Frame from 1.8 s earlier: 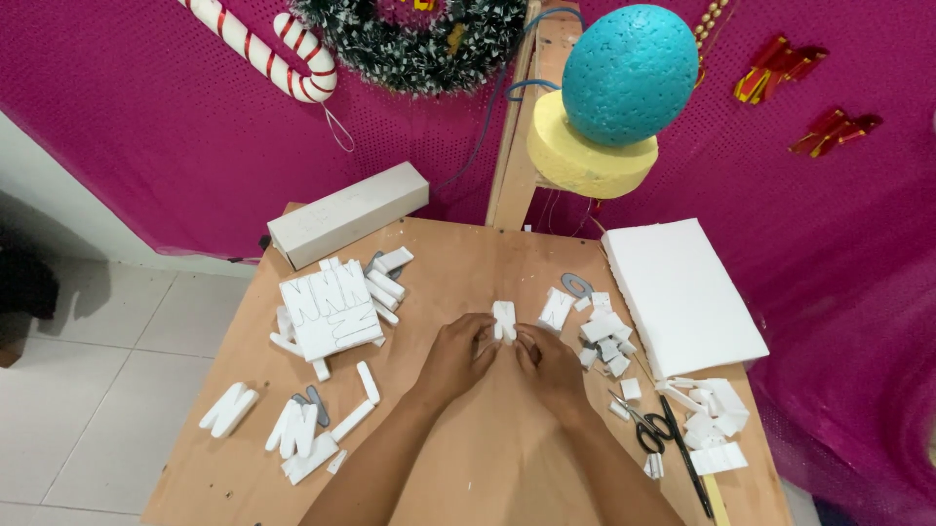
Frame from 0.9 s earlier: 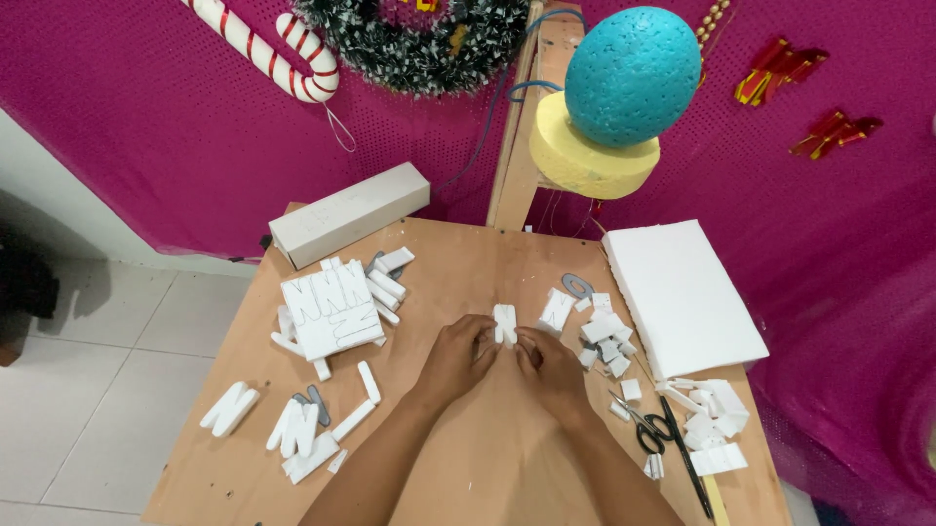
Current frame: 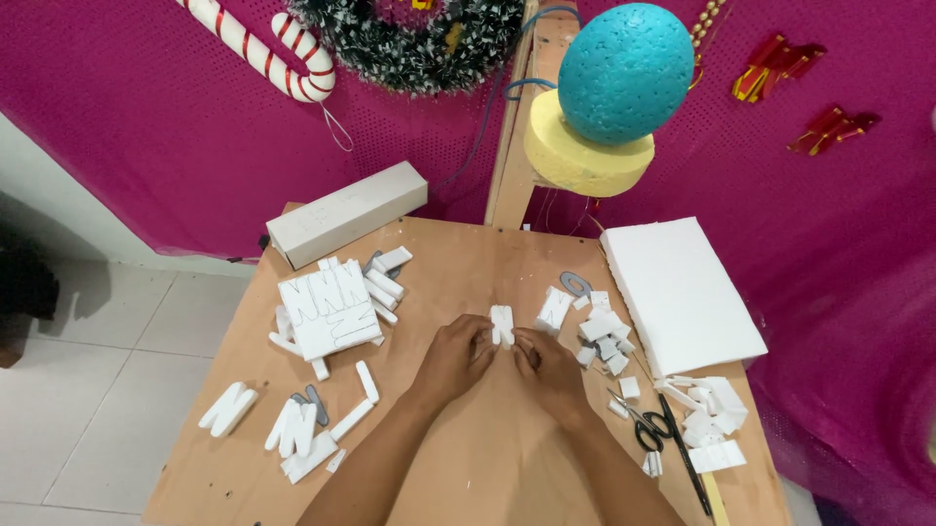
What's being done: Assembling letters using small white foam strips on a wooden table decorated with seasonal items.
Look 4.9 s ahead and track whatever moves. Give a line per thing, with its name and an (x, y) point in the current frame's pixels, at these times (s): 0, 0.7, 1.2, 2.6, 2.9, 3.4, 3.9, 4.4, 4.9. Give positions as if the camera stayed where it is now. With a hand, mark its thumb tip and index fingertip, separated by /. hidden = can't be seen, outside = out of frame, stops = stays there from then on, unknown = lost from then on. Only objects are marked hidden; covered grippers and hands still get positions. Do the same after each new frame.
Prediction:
white foam letter N: (502, 326) (499, 344) (516, 354) (510, 354) (511, 355) (480, 332) (461, 307) (479, 283) (487, 272)
left hand: (489, 350)/(491, 328) (494, 351)/(484, 345) (506, 355)/(500, 351) (503, 359)/(496, 329) (502, 357)/(501, 330) (474, 340)/(466, 307) (465, 324)/(451, 294) (480, 310)/(472, 284) (475, 272)/(471, 254)
right hand: (516, 351)/(515, 334) (507, 369)/(512, 351) (540, 360)/(555, 343) (623, 355)/(650, 338) (583, 362)/(603, 348) (593, 348)/(592, 343) (516, 374)/(506, 348) (514, 353)/(516, 327) (535, 325)/(527, 305)

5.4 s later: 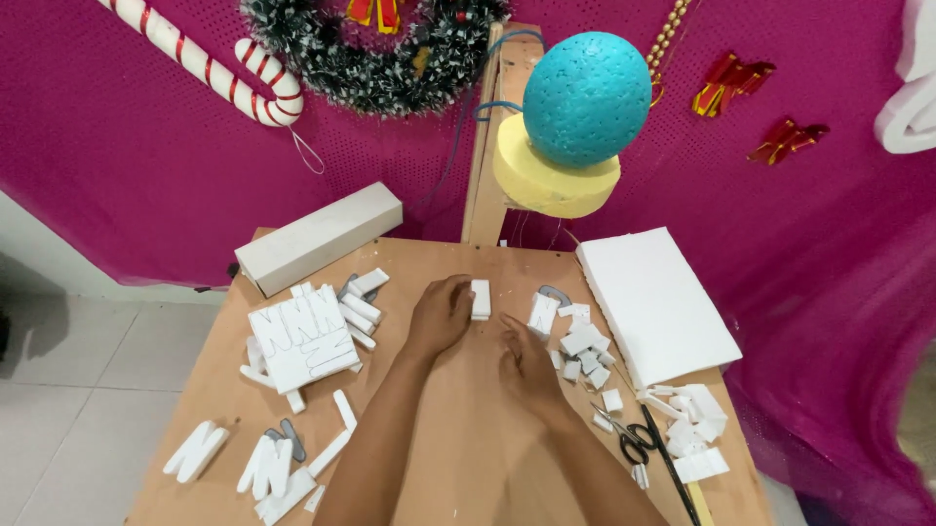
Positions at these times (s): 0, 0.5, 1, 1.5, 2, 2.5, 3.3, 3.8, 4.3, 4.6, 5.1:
left hand: (471, 296)/(470, 279) (469, 306)/(470, 286) (471, 309)/(470, 288) (469, 307)/(473, 292) (466, 309)/(472, 293) (467, 309)/(471, 294) (468, 308)/(471, 294) (469, 311)/(472, 296) stops

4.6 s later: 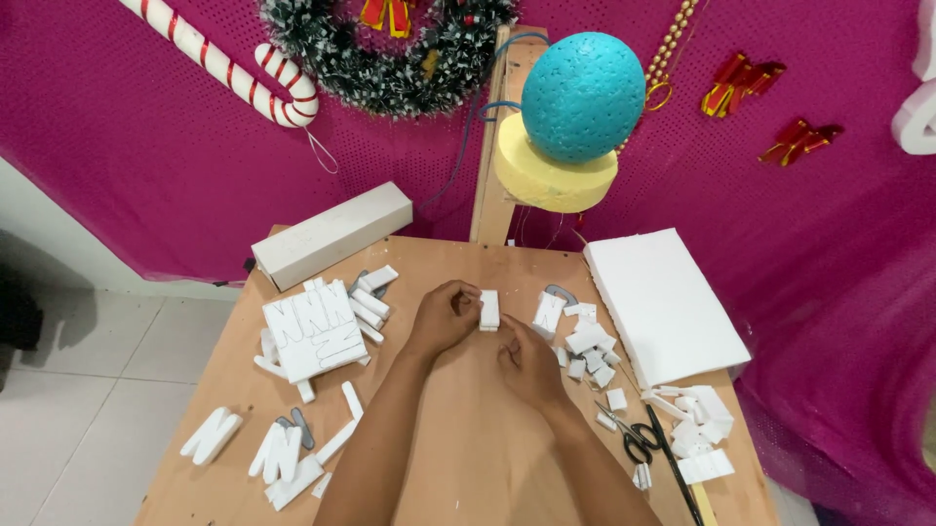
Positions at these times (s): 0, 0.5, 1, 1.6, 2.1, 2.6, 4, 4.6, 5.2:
white foam letter N: (488, 310) (488, 312) (489, 314) (489, 317) (489, 319) (488, 322) (491, 327) stops
left hand: (476, 307)/(479, 294) (475, 311)/(478, 298) (475, 315)/(479, 299) (475, 322)/(479, 301) (476, 325)/(479, 304) (476, 325)/(471, 306) (478, 331)/(463, 319) stops
right hand: (503, 350)/(500, 314) (504, 351)/(499, 317) (506, 352)/(500, 321) (508, 352)/(501, 324) (507, 355)/(500, 326) (508, 353)/(499, 328) (508, 353)/(500, 335) stops

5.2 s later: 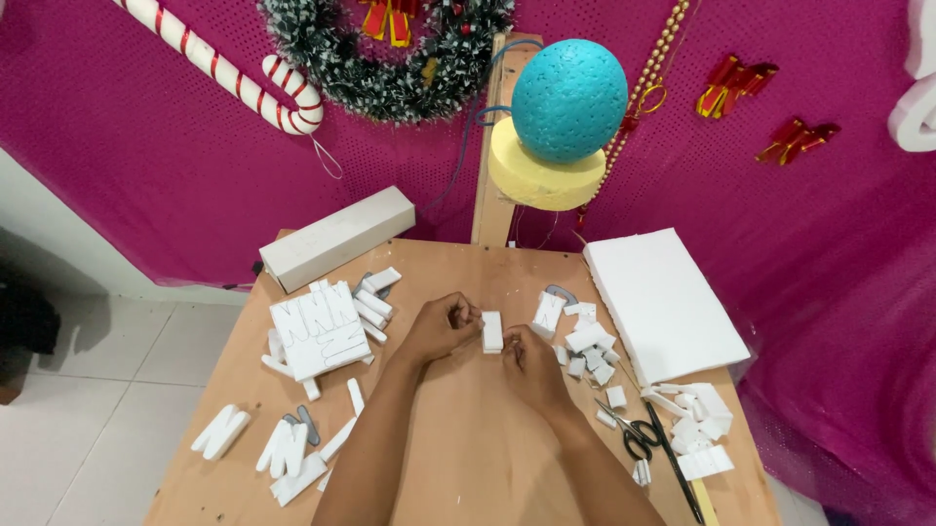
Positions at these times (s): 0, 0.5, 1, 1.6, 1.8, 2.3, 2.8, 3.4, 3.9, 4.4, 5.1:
white foam letter N: (491, 332) (492, 333) (492, 336) (492, 338) (492, 339) (492, 341) (493, 348) (491, 362) stops
left hand: (477, 328)/(463, 322) (478, 329)/(454, 323) (482, 329)/(452, 325) (483, 330)/(452, 325) (483, 330)/(451, 325) (484, 334)/(452, 328) (484, 337)/(451, 331) (460, 327)/(450, 347) (494, 380)/(483, 339) (495, 377)/(488, 350) (494, 383)/(490, 348)
right hand: (508, 352)/(502, 339) (510, 353)/(505, 341) (510, 354)/(504, 344) (512, 355)/(506, 347) (512, 355)/(506, 347) (513, 354)/(508, 348) (511, 356)/(508, 354) (480, 387)/(506, 352) (498, 370)/(508, 349) (509, 374)/(507, 348) (513, 355)/(515, 344)

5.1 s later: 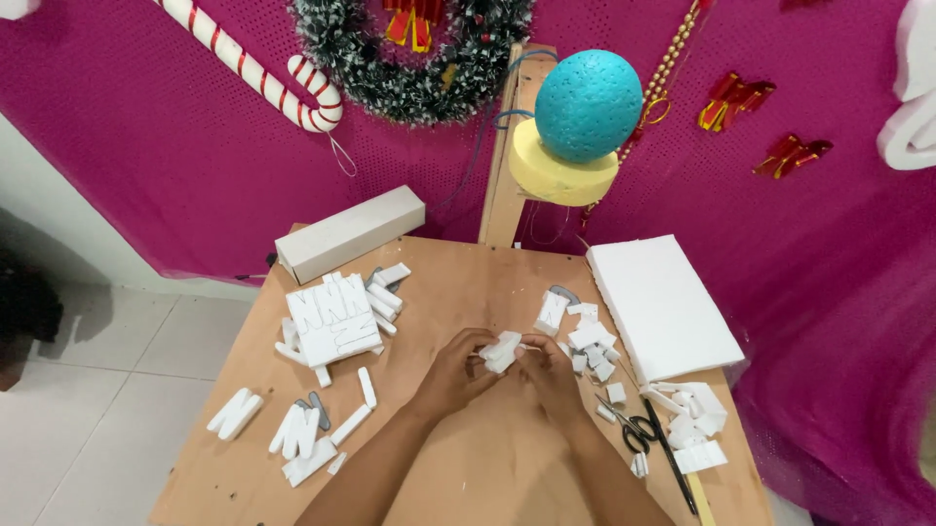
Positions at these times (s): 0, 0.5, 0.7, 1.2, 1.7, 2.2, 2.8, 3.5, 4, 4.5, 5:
white foam letter N: (500, 351) (503, 356) (497, 353) (311, 412) (332, 413) stops
small white foam block marked with N: (551, 311) (551, 311) (551, 311) (551, 311) (551, 311) (549, 310) (548, 309) (513, 299) (506, 295) stops
left hand: (500, 375)/(497, 342) (505, 378)/(502, 351) (502, 376)/(490, 349) (326, 426)/(295, 414) (454, 443)/(458, 423) (444, 345)/(444, 316) (453, 301)/(460, 291) (484, 287)/(488, 275) stops
right hand: (519, 349)/(519, 340) (519, 347)/(517, 335) (540, 336)/(518, 333) (508, 349)/(497, 346) (498, 372)/(493, 373) (536, 339)/(547, 310) (532, 330)/(553, 311) (524, 321)/(517, 296) (518, 306)/(510, 290) (513, 305)/(509, 295) (512, 311)/(504, 293)

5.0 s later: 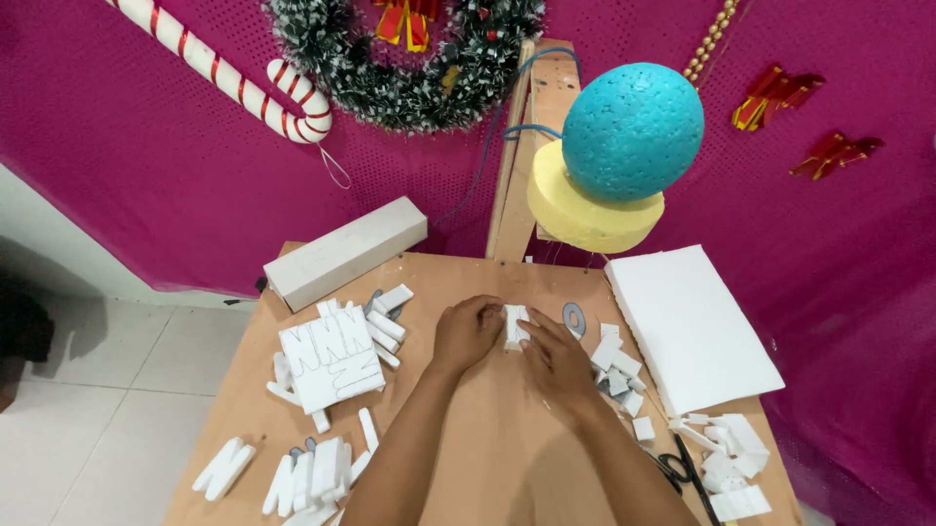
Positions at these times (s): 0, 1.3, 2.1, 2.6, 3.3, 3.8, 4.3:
right hand: (526, 343)/(516, 322) (524, 354)/(514, 326) (524, 355)/(514, 327) (525, 355)/(515, 328) (525, 355)/(515, 329) (525, 356)/(515, 329) (536, 359)/(517, 331)

